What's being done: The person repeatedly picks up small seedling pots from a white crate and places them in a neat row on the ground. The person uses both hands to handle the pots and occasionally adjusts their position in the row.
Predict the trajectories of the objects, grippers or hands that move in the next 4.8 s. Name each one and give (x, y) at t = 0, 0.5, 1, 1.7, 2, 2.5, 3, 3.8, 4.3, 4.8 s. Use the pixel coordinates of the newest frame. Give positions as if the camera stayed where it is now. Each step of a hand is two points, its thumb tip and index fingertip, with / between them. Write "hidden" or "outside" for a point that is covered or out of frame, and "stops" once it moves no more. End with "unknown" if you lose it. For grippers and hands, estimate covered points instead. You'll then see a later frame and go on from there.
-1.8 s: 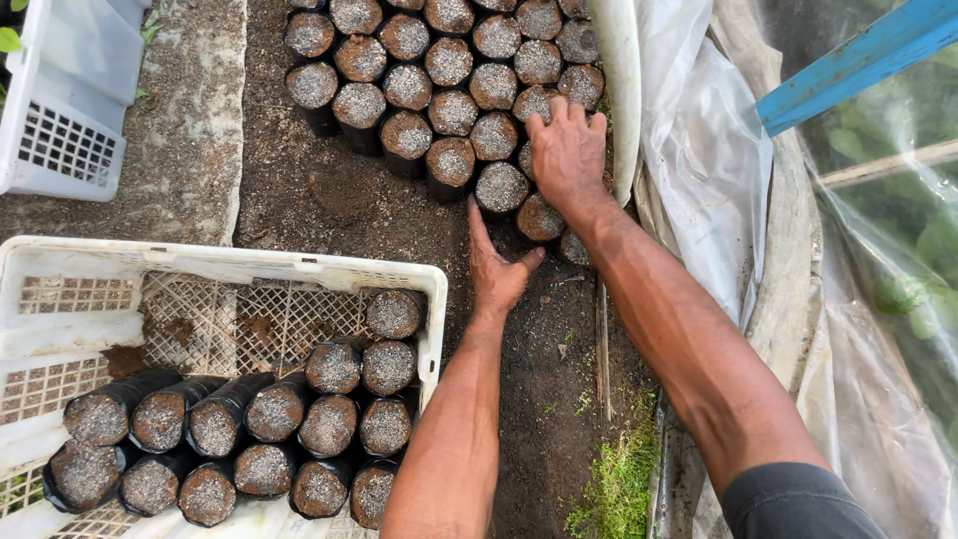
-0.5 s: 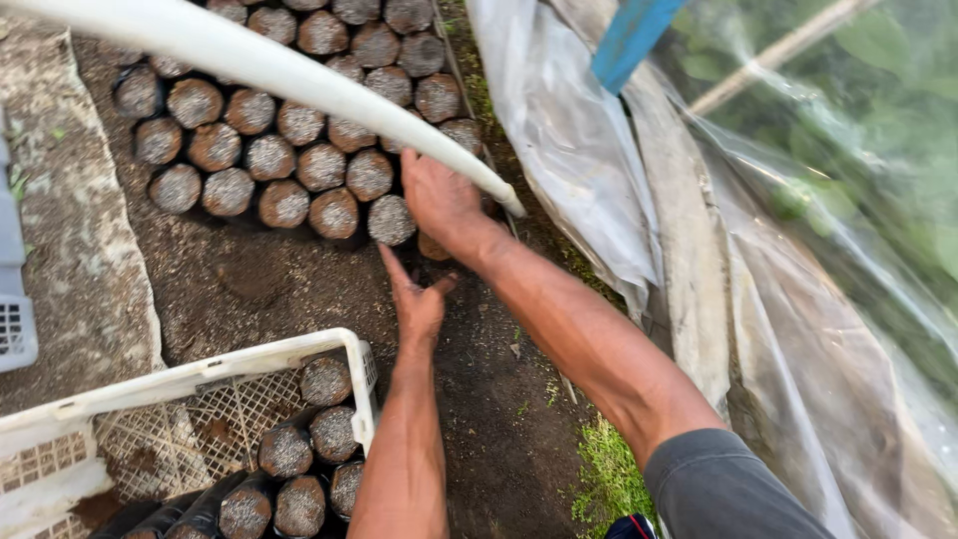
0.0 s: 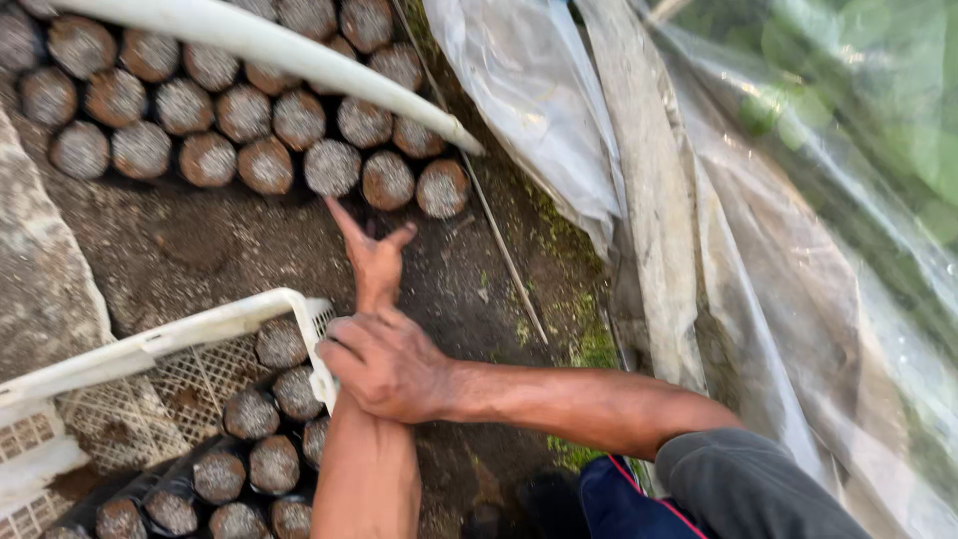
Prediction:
black soil-filled seedling pot: (265, 166) (265, 166) (265, 166) (272, 153) (288, 151) (281, 149) stops
left hand: (411, 225)/(325, 197) (412, 232)/(324, 192) (415, 226)/(327, 185) (415, 208)/(341, 182) (410, 210)/(338, 185) (404, 208)/(336, 182) (382, 192)/(326, 172) (411, 203)/(352, 179) (415, 199)/(350, 178) (427, 208)/(361, 186)
right hand: (342, 370)/(322, 347) (476, 385)/(478, 377) (517, 289)/(531, 280) (293, 237)/(308, 223) (316, 236)/(310, 210) (307, 226)/(299, 199) (256, 224)/(245, 195) (232, 229)/(226, 203) (178, 225)/(173, 201) (162, 199)/(129, 179)

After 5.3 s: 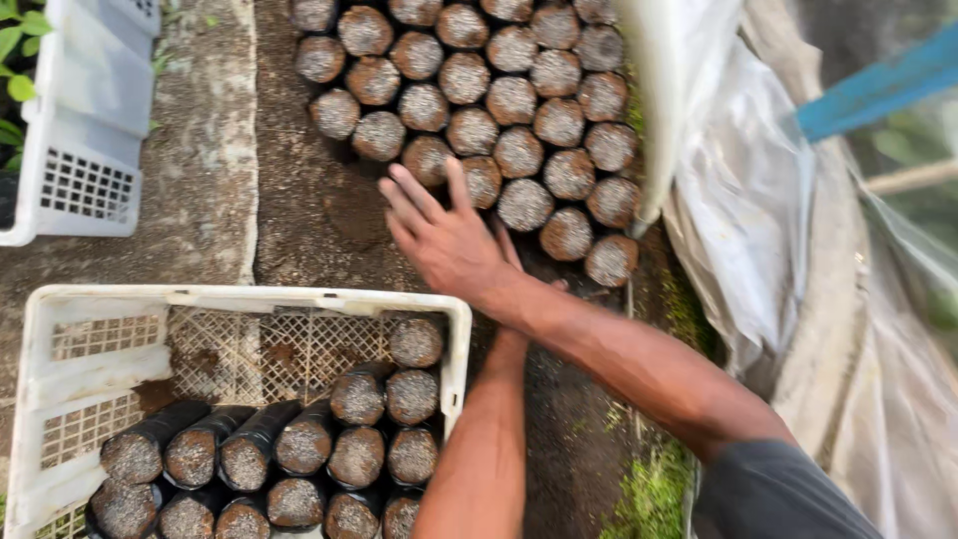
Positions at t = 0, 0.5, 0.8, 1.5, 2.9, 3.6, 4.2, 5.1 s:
black soil-filled seedling pot: (358, 397) (358, 397) (358, 397) (358, 397) (358, 397) (358, 397) (356, 401) (456, 377)
black soil-filled seedling pot: (412, 395) (412, 395) (412, 395) (412, 395) (412, 395) (412, 395) (415, 410) (522, 455)
left hand: (573, 272)/(508, 225) (580, 293)/(503, 231) (590, 355)/(583, 290) (376, 518)/(368, 484) (430, 521)/(424, 488) (348, 453)/(338, 436) (352, 471)/(343, 452) (386, 399)/(380, 365)
right hand: (425, 246)/(401, 212) (640, 439)/(662, 401) (633, 455)/(624, 431) (593, 388)/(595, 330) (620, 376)/(613, 334) (409, 385)/(397, 392) (377, 386)/(411, 400) (557, 399)/(535, 393)

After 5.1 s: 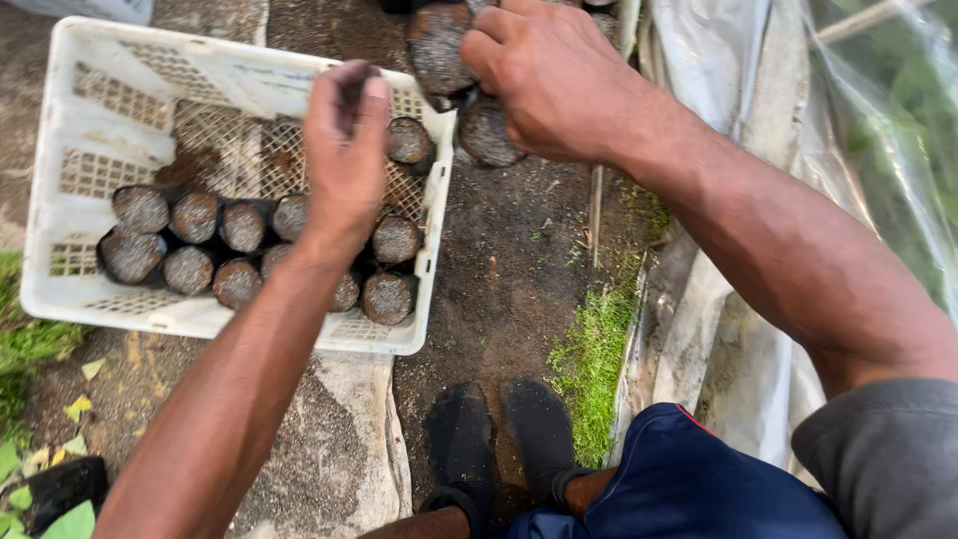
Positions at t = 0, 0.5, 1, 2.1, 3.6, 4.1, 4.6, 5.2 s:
black soil-filled seedling pot: (442, 52) (580, 144) (581, 138) (581, 130) (580, 131) hidden hidden hidden
black soil-filled seedling pot: (489, 132) (572, 199) (574, 189) stops
black soil-filled seedling pot: (348, 229) (348, 229) (348, 229) (348, 229) (330, 222) (481, 26) (526, 100) (546, 103)
black soil-filled seedling pot: (395, 240) (395, 240) (395, 240) (395, 240) (389, 249) (491, 124) (521, 157) (539, 156)
left hand: (380, 90)/(377, 78) (568, 167)/(548, 147) (567, 173)/(555, 151) (571, 159)/(548, 146) (254, 134)/(289, 137) (456, 188)/(462, 187) (546, 207)/(487, 160) (553, 206)/(503, 149)
right hand: (523, 81)/(506, 72) (596, 180)/(593, 166) (599, 162)/(595, 158) (591, 162)/(599, 148) (354, 233)/(374, 226) (512, 74)/(518, 60) (535, 136)/(538, 123) (571, 134)/(565, 133)

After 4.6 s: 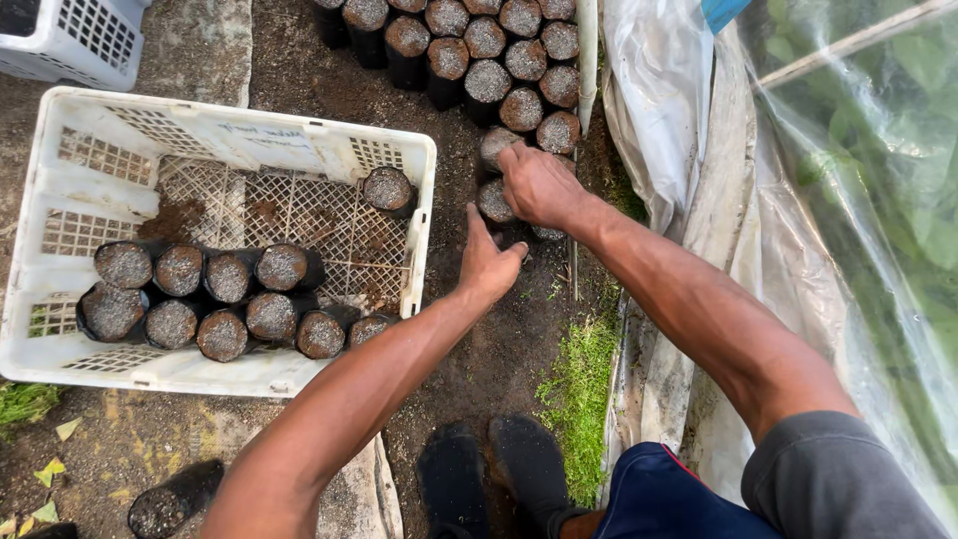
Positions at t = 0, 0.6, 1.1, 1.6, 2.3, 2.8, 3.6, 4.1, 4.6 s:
black soil-filled seedling pot: (500, 150) (519, 149) stops
black soil-filled seedling pot: (498, 201) (516, 198) (520, 201) (525, 206) (516, 201) stops
left hand: (524, 247)/(466, 204) (531, 245)/(481, 193) (504, 146)/(493, 139) (522, 169)/(493, 147) (548, 226)/(486, 182) (555, 212)/(486, 174) (528, 279)/(505, 260) (525, 258)/(519, 255) (533, 263)/(527, 247)
right hand: (510, 182)/(513, 170) (545, 177)/(539, 177) (574, 184)/(583, 197) (588, 190)/(591, 199) (562, 194)/(591, 205) (573, 212)/(578, 228) (573, 211)/(576, 228) (580, 211)/(587, 228) (579, 217)/(586, 231)

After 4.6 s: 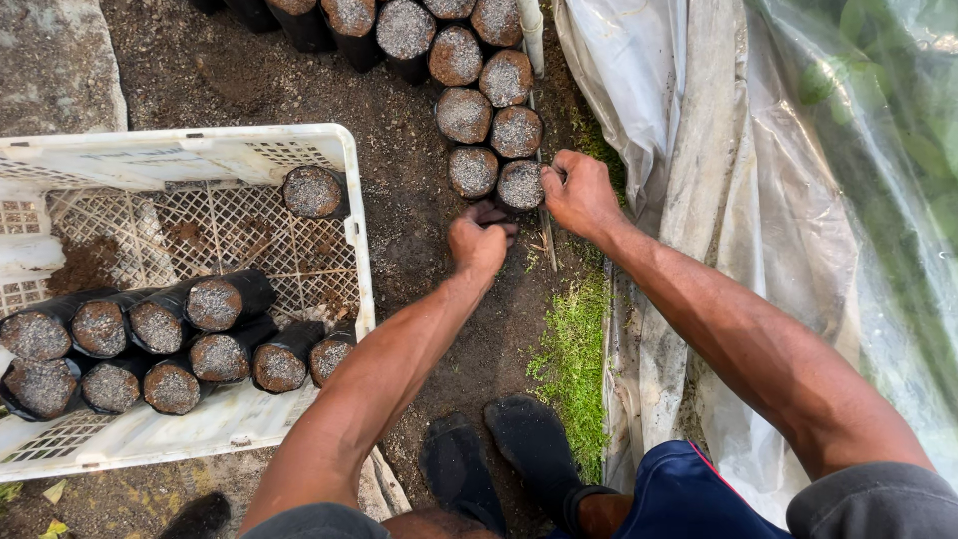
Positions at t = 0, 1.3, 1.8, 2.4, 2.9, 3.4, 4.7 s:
black soil-filled seedling pot: (219, 358) (219, 358) (219, 358) (219, 358) (219, 358) (219, 358) (156, 346)
black soil-filled seedling pot: (278, 367) (278, 367) (278, 367) (278, 367) (278, 367) (278, 367) (247, 378)
left hand: (505, 227)/(497, 209) (495, 197)/(480, 172) (225, 284)/(207, 275) (223, 291)/(219, 281) (204, 294)/(199, 284) (150, 309)/(147, 299) (3, 272)/outside
right hand: (547, 172)/(557, 187) (507, 130)/(541, 153) (299, 341)/(314, 338) (315, 331)/(327, 332) (299, 343)/(322, 338) (274, 331)/(300, 311) (206, 349)/(232, 338)

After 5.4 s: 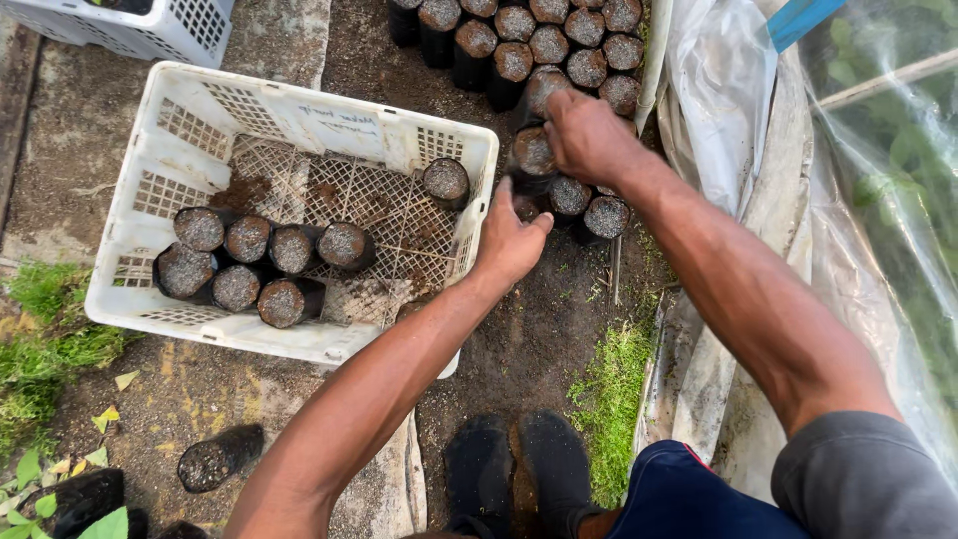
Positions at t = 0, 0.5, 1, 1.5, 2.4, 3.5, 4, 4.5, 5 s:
white plastic crate: (295, 220) (295, 220) (295, 220) (295, 220) (295, 220) (309, 248) (299, 249) stops
black soil-filled seedling pot: (545, 96) (546, 120) (541, 121) (537, 123) (537, 123) (537, 123) (537, 123) hidden hidden
black soil-filled seedling pot: (344, 246) (344, 246) (344, 246) hidden hidden (381, 232) (449, 92) (481, 132) (498, 146)
black soil-filled seedling pot: (445, 180) (445, 180) (445, 180) (445, 180) (443, 167) (390, 166) (454, 17) (494, 84) (510, 95)
left hand: (548, 217)/(505, 177) (549, 225)/(507, 186) (553, 227)/(535, 184) (347, 209)/(331, 195) (408, 200)/(414, 202) (440, 371)/(438, 384) (465, 255)/(438, 239) (462, 91)/(452, 111) (484, 52)/(501, 92)
right hand: (553, 125)/(563, 127) (557, 148)/(557, 141) (544, 156)/(552, 130) (373, 232)/(387, 224) (439, 205)/(458, 207) (407, 201)/(407, 187) (478, 52)/(483, 34) (499, 107)/(501, 103) (512, 120)/(519, 116)

